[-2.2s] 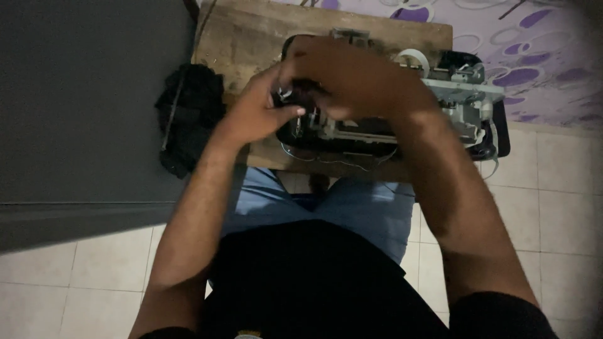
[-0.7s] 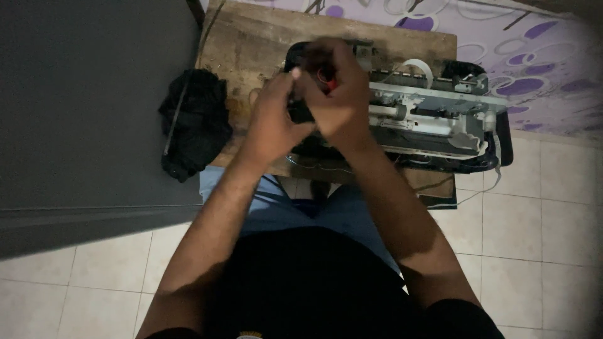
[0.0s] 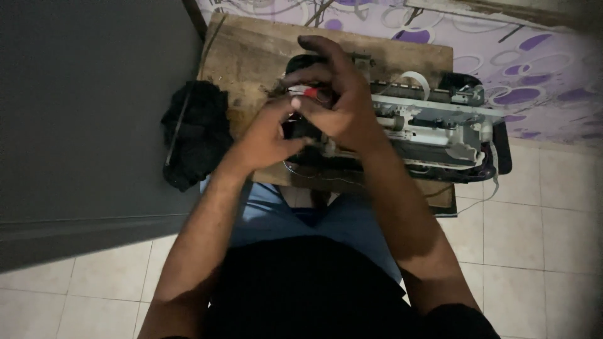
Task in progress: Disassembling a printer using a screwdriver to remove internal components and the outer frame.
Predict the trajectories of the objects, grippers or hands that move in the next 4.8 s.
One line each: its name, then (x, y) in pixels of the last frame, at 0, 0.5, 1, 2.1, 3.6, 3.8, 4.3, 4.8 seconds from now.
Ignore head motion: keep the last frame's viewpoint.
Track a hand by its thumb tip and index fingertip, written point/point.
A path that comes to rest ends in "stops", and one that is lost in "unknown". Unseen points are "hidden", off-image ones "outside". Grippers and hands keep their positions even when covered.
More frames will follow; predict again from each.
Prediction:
red and black screwdriver: (316, 96) (327, 104) (330, 100) (337, 100) (315, 108) (309, 110) (316, 109) (327, 110)
left hand: (314, 139)/(318, 99) (317, 139)/(319, 104) (323, 147)/(319, 116) (324, 147)/(311, 102) (314, 143)/(314, 114) (311, 145)/(316, 113) (312, 139)/(315, 110) (305, 135)/(311, 91)
right hand: (292, 102)/(304, 46) (302, 107)/(314, 45) (305, 101)/(318, 71) (317, 87)/(330, 69) (295, 110)/(302, 74) (293, 118)/(297, 69) (298, 120)/(305, 65) (300, 114)/(318, 62)

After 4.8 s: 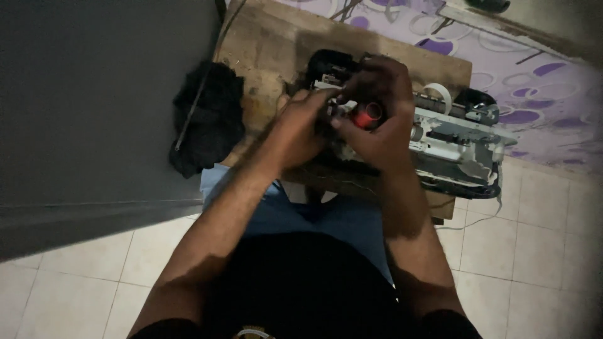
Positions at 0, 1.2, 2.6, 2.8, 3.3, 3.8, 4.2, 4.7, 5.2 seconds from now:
red and black screwdriver: (366, 116) (388, 116) (481, 195) (477, 197) (477, 202) (409, 196) (415, 196) (414, 192) (411, 190)
left hand: (326, 134)/(338, 91) (332, 146)/(341, 94) (242, 51)/(248, 41) (240, 57)/(239, 51) (270, 107)/(272, 97) (302, 160)/(303, 140) (295, 166)/(298, 165) (306, 159)/(303, 158) (299, 150)/(298, 151)
right hand: (335, 116)/(365, 66) (360, 103)/(386, 75) (499, 187)/(551, 178) (497, 189)/(541, 177) (499, 200)/(539, 190) (403, 180)/(439, 177) (412, 183)/(442, 177) (410, 180)/(439, 176) (412, 174)/(438, 171)

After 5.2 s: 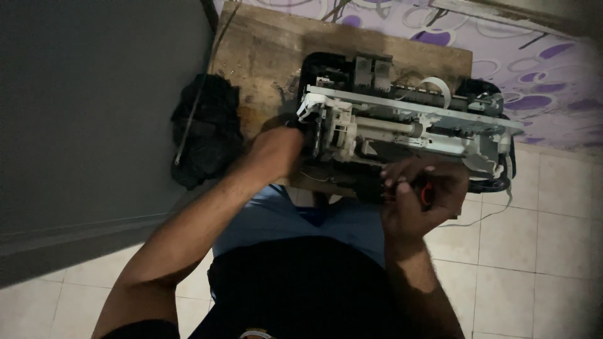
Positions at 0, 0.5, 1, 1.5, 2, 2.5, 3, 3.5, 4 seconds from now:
red and black screwdriver: (403, 192) (406, 195) (410, 198) (412, 199) (411, 196) (412, 194) (417, 193) (413, 204) (419, 202)
left hand: (295, 156)/(295, 157) (299, 147)/(296, 154) (302, 140)/(297, 152) (304, 143)/(298, 155) (306, 143)/(299, 148) (306, 149)/(298, 152) (295, 158)/(293, 155) (240, 64)/(234, 50) (226, 48)/(226, 41)
right hand: (402, 176)/(429, 171) (406, 180)/(435, 177) (410, 183)/(440, 178) (411, 179)/(438, 180) (410, 178)/(438, 176) (411, 178)/(438, 175) (415, 175)/(442, 175) (421, 190)/(447, 183) (432, 187)/(459, 185)

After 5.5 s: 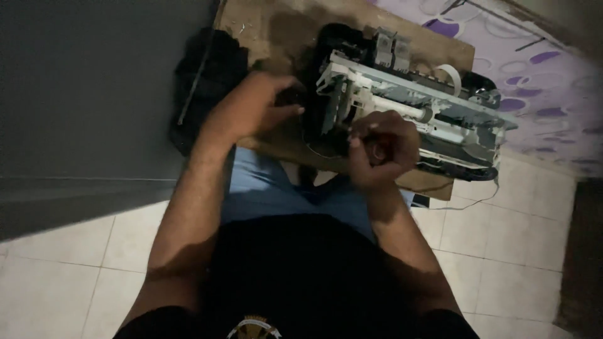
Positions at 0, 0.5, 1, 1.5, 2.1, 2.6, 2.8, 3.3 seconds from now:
red and black screwdriver: (375, 149) (409, 168) (462, 183) (469, 211) hidden hidden hidden hidden
opened printer: (407, 105) (407, 105) (407, 105) (407, 105) (405, 109) (405, 107) (402, 102) (400, 96)
left hand: (302, 110)/(305, 97) (311, 145)/(315, 120) (316, 135)/(323, 129) (259, 55)/(266, 55) (313, 171)/(318, 157) (320, 163)/(324, 156) (317, 165)/(319, 153) (337, 211)/(341, 199)
right hand: (353, 135)/(371, 128) (391, 161)/(428, 154) (496, 188)/(540, 183) (490, 197)/(519, 193) (413, 160)/(422, 141) (428, 136)/(443, 144) (430, 121)/(451, 127) (425, 124)/(430, 126)

